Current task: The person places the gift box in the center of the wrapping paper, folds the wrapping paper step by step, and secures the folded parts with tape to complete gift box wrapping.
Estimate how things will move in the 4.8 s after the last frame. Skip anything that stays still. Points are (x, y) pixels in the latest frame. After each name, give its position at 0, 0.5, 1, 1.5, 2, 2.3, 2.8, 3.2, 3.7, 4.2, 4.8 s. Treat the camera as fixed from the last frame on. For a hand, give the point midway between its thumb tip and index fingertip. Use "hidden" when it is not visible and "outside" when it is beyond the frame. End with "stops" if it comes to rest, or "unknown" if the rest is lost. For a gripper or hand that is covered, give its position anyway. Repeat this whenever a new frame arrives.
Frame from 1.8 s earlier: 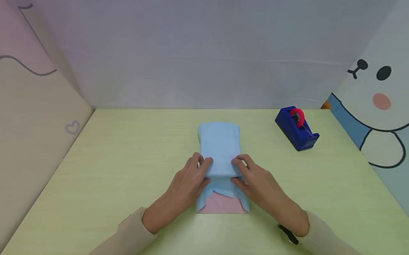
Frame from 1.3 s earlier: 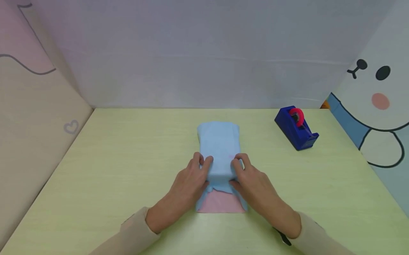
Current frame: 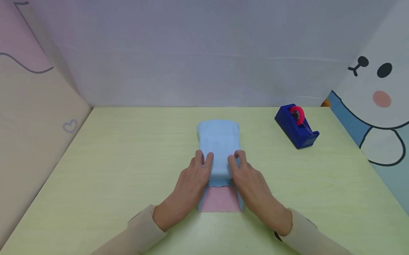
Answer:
left hand: (204, 164) (205, 163) (216, 165) (219, 163) (218, 162) (219, 162) (219, 162) (219, 162) stops
right hand: (233, 168) (235, 168) (235, 167) (237, 167) (240, 186) (242, 191) (242, 197) (237, 200) (231, 197) (228, 195) (227, 192)

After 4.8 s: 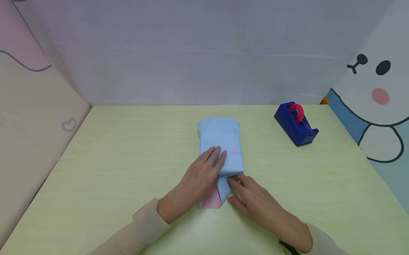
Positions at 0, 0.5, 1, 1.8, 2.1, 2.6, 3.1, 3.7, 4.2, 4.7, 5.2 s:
right hand: (228, 190) (227, 194) (226, 198) (223, 214) (223, 215) (239, 187) (243, 180) (239, 182) (239, 177) (233, 167) (231, 168)

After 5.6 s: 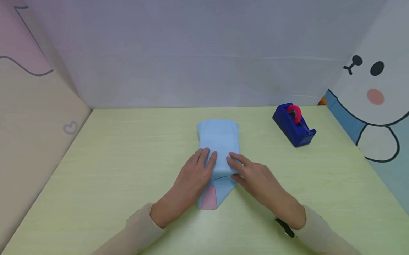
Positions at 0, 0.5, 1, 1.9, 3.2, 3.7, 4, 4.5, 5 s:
left hand: (210, 162) (203, 166) (196, 183) (201, 190) (212, 184) (214, 185) (215, 187) (216, 188) (217, 190)

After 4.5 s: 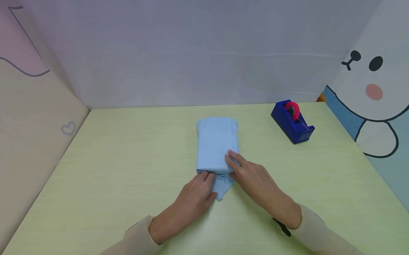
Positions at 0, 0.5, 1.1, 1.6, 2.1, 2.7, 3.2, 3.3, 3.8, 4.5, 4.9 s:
left hand: (214, 186) (215, 189) (219, 187) (217, 188) (216, 187) (217, 187) (213, 186) (213, 185) (211, 181) (214, 173) (213, 170)

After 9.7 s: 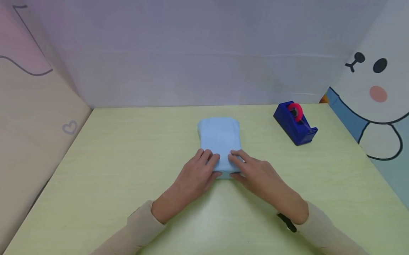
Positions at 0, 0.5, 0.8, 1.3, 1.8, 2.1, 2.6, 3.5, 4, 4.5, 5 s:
right hand: (230, 168) (235, 165) (241, 163) (251, 157) (263, 150) (270, 146) (281, 141) (303, 132) (308, 128) stops

